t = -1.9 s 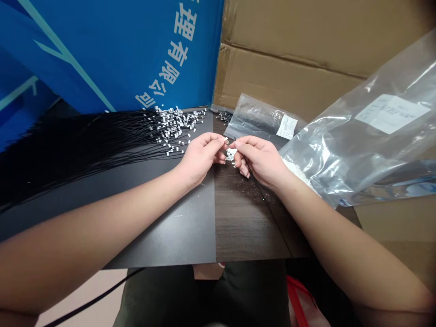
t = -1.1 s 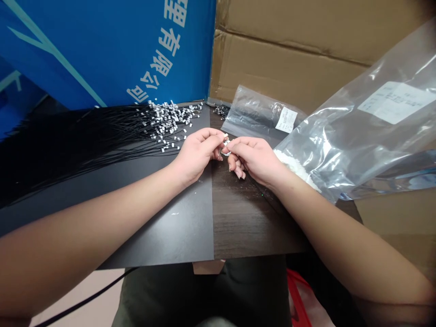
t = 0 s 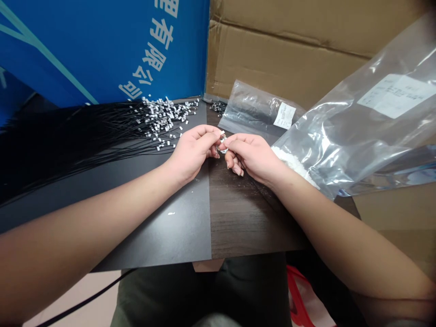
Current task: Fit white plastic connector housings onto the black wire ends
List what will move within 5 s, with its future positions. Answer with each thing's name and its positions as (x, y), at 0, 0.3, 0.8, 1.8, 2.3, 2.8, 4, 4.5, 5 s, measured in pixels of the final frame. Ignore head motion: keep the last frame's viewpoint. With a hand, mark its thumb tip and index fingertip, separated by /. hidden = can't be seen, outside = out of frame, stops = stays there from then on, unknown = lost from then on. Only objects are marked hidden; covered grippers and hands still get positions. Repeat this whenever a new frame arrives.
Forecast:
thin black wire: (266, 202) (266, 202) (267, 202) (265, 200) (265, 200) (265, 199) (271, 195) (278, 183) (279, 183)
white plastic connector housing: (223, 134) (222, 134) (222, 134) (223, 133) (223, 133) (223, 134) (224, 134) (232, 130) (232, 126)
left hand: (222, 135)/(222, 138) (222, 135)/(223, 138) (223, 135)/(222, 137) (223, 135)/(222, 137) (222, 135)/(221, 137) (222, 136)/(221, 137) (222, 135)/(222, 137) (223, 114)/(212, 136) (190, 167)/(180, 180)
right hand: (223, 144)/(221, 149) (222, 144)/(221, 149) (221, 143)/(221, 148) (221, 142)/(220, 149) (221, 142)/(220, 148) (220, 142)/(220, 149) (226, 139)/(229, 143) (236, 139)/(236, 141) (237, 134)/(237, 139)

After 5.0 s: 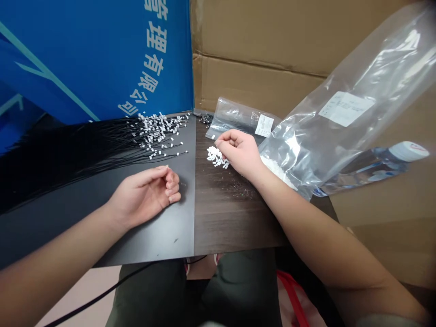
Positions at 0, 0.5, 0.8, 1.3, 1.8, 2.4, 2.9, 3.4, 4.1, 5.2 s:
thin black wire: (256, 186) (255, 188) (249, 188) (249, 188) (250, 189) (249, 188) (250, 188) (250, 187) (248, 189) (247, 190)
white plastic connector housing: (214, 137) (209, 144) (208, 147) stops
left hand: (175, 173)/(166, 185) (203, 137)/(198, 140) (206, 144)/(205, 148) (209, 147)/(207, 151) (209, 147)/(206, 152) (209, 148)/(206, 153) (210, 150)/(208, 155) (210, 153)/(209, 158) (209, 147)/(206, 154) (212, 147)/(206, 153)
right hand: (219, 144)/(219, 148) (215, 150)/(215, 153) (213, 152)/(212, 155) (212, 155)/(212, 156) (210, 154)/(212, 156) (214, 155)/(213, 156) (215, 160)/(214, 163) (217, 162)/(215, 167) (214, 157)/(214, 160) (215, 155)/(212, 158)

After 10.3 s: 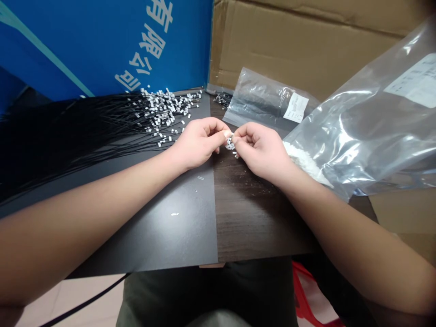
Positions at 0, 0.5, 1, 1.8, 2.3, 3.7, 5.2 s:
thin black wire: (277, 189) (276, 191) (276, 190) (273, 193) (276, 193) (272, 204) (269, 205)
right hand: (236, 144)/(234, 145) (236, 143)/(235, 145) (237, 142)/(234, 142) (236, 143)/(235, 142) (237, 142)/(235, 140) (236, 135)/(232, 134) (240, 129)/(240, 131)

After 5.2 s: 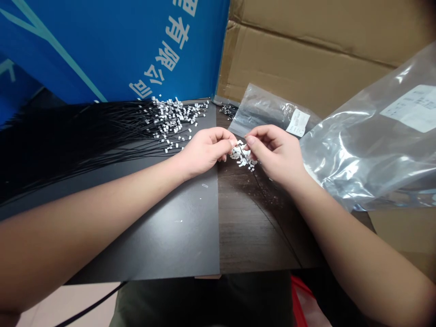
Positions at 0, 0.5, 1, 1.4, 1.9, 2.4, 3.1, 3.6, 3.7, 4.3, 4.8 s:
right hand: (246, 140)/(246, 142) (243, 150)/(242, 154) (243, 151)/(241, 154) (244, 150)/(242, 151) (244, 152)/(241, 152) (244, 153)/(240, 154) (246, 152)/(241, 153) (244, 154)/(241, 154) (243, 154)/(240, 154) (244, 154)/(240, 154) (243, 148)/(238, 145)

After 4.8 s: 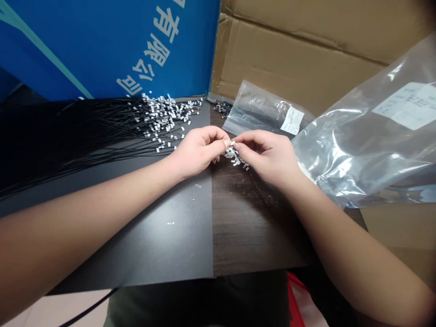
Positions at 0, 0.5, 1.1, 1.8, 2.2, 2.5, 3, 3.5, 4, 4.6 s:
thin black wire: (268, 210) (253, 221) (218, 216) stops

